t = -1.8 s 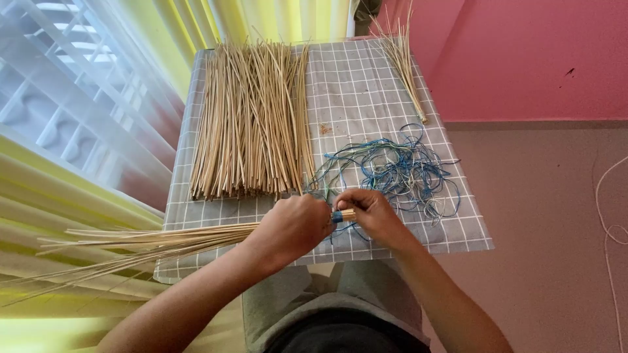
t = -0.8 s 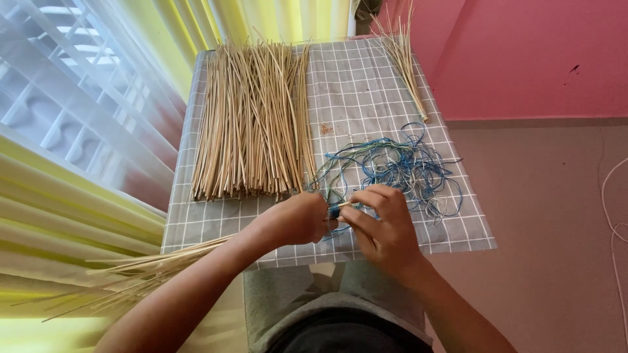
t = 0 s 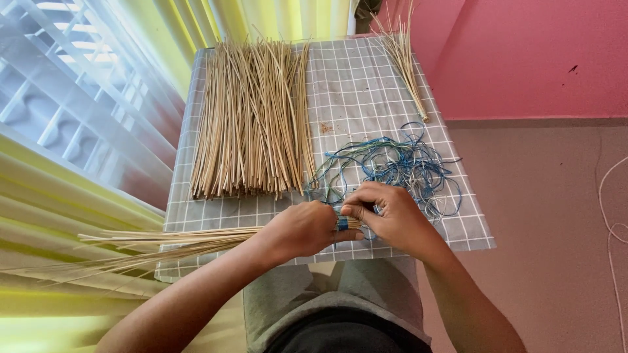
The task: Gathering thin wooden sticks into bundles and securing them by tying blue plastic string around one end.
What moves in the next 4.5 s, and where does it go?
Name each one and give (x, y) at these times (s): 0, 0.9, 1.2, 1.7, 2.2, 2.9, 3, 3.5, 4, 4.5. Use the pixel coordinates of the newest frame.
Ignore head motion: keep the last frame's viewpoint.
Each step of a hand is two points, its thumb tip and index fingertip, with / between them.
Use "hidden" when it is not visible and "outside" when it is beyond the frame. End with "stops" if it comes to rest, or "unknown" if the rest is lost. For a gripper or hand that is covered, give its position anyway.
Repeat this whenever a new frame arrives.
stick bundle with blue binding: (211, 240) (205, 250) (206, 249) (204, 252) (208, 250) (208, 243) (208, 243) (209, 251) (217, 256) (227, 252)
blue plastic tying string: (342, 224) (338, 218) (339, 218) (342, 216) (347, 211) (340, 215) (340, 215) (340, 214) (337, 218) (338, 206)
left hand: (355, 236)/(321, 244) (340, 233)/(320, 241) (347, 229)/(319, 236) (342, 210)/(331, 228) (335, 194)/(331, 200) (347, 194)/(344, 202) (344, 195)/(343, 200) (336, 227)/(328, 209) (333, 205)/(331, 203) (336, 201)/(340, 202)
right hand: (346, 205)/(343, 211) (340, 220)/(338, 215) (339, 212)/(339, 211) (343, 208)/(341, 208) (350, 207)/(344, 205) (345, 207)/(341, 201) (345, 206)/(342, 198) (342, 204)/(341, 198) (338, 208)/(335, 204) (337, 191)/(334, 190)

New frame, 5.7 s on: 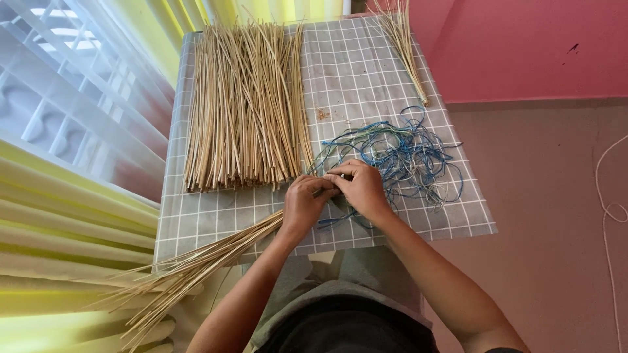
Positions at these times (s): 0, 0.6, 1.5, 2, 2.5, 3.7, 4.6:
right hand: (330, 179)/(327, 173) (347, 185)/(334, 177) (346, 186)/(342, 169) (341, 189)/(335, 180) (342, 197)/(333, 189) (333, 192)/(333, 190) (339, 182)/(341, 180)

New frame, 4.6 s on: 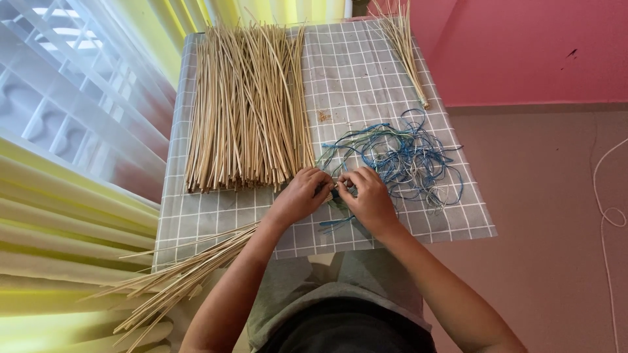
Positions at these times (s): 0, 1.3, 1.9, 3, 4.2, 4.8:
right hand: (340, 183)/(342, 180) (339, 190)/(338, 186) (337, 189)/(340, 186) (336, 189)/(344, 192) (339, 193)/(339, 192) (338, 198)/(341, 193)

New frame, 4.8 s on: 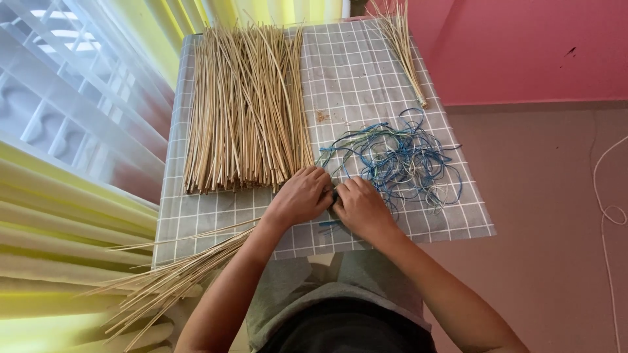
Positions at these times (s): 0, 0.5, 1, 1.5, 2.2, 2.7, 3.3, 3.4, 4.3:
stick bundle with blue binding: (226, 250) (236, 256) (233, 265) (244, 262) (336, 130) (410, 36) (397, 51) stops
blue plastic tying string: (334, 194) (335, 186) (337, 192) hidden hidden (421, 99) (415, 108) (416, 109) hidden
left hand: (334, 190)/(324, 190) (330, 191)/(329, 184) (327, 192)/(325, 190) (375, 251)/(384, 247) (398, 241)/(410, 237) (403, 140)/(407, 124) (400, 136)/(390, 132) (396, 138)/(389, 133) (349, 115)/(348, 117)
right hand: (337, 198)/(341, 194) (337, 192)/(342, 199) (344, 200)/(342, 210) (346, 245)/(341, 242) (374, 186)/(359, 190) (406, 45)/(415, 46) (396, 69)/(408, 63) stops

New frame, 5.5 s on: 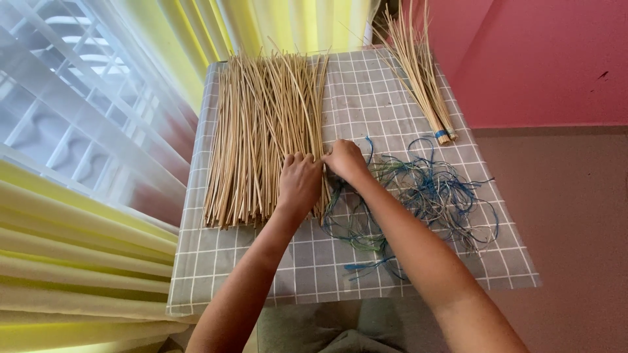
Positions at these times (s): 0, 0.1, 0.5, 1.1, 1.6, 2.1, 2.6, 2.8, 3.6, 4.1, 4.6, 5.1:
small bunch of loose thin sticks: (322, 137) (324, 136) (367, 94) (349, 106) (333, 106) (346, 106) (341, 105) (336, 106) (349, 106) (360, 108) (353, 106) (352, 107)
left hand: (315, 174)/(315, 172) (315, 173)/(312, 173) (310, 168)/(305, 171) (309, 159)/(302, 168) (321, 134)/(324, 141) (309, 162)/(302, 164) (311, 130)/(313, 132) (317, 132)/(321, 136) (311, 133)/(308, 137) (306, 158)/(297, 156) (308, 158)/(298, 161) (294, 154)/(293, 151)
right hand: (326, 158)/(333, 165) (327, 155)/(334, 163) (354, 123)/(356, 123) (353, 134)/(338, 139) (337, 141)/(333, 148) (345, 139)/(337, 142) (336, 138)/(326, 144) (335, 144)/(332, 151) (337, 140)/(329, 146) (345, 136)/(340, 149) stops

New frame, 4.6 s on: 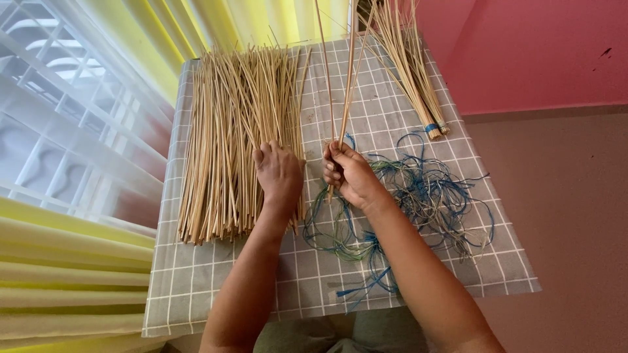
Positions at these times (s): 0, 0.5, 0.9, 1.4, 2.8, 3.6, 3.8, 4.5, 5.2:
small bunch of loose thin sticks: (341, 106) (340, 107) (339, 107) (338, 107) (336, 106) (338, 106) (342, 106) (320, 108) (333, 108)
left hand: (297, 161)/(287, 165) (282, 159)/(281, 155) (300, 161)/(289, 163) (290, 143)/(289, 150) (314, 145)/(310, 151) (258, 156)/(253, 165) (252, 149)/(249, 159) (307, 147)/(305, 150) (277, 159)/(268, 163)
right hand: (334, 140)/(328, 153) (333, 140)/(325, 152) (332, 141)/(324, 152) (331, 143)/(322, 152) (331, 139)/(317, 148) (330, 143)/(327, 152) (331, 143)/(328, 151) (316, 152)/(316, 162) (329, 143)/(326, 160)

